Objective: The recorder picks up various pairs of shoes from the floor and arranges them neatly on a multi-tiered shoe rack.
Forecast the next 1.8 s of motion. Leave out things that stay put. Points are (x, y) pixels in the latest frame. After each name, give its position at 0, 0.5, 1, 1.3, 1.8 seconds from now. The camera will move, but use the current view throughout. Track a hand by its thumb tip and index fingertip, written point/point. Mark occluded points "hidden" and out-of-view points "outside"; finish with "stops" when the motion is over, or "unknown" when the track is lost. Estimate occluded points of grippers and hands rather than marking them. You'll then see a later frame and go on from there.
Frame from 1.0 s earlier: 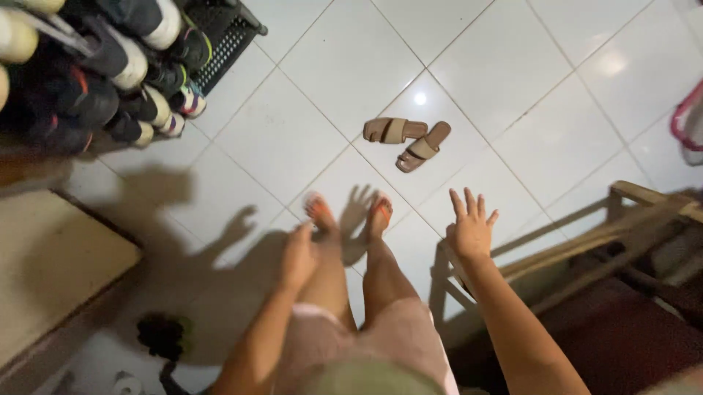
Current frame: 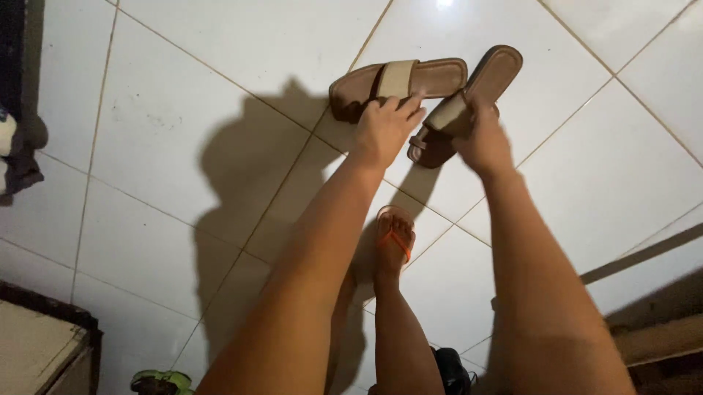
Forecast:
brown slide sandal with beige strap: (462, 106) (363, 153) (349, 145) (327, 161) (282, 93)
brown slide sandal with beige strap: (397, 83) (397, 83) (376, 110) (364, 129) (355, 120)
left hand: (405, 119)/(421, 110) (365, 180)/(368, 152) (379, 186)/(374, 165) (359, 164)/(364, 168) (284, 136)/(285, 133)
right hand: (458, 138)/(475, 98) (390, 173)/(402, 154) (377, 139)/(388, 131) (379, 145)/(382, 152) (388, 140)/(383, 159)

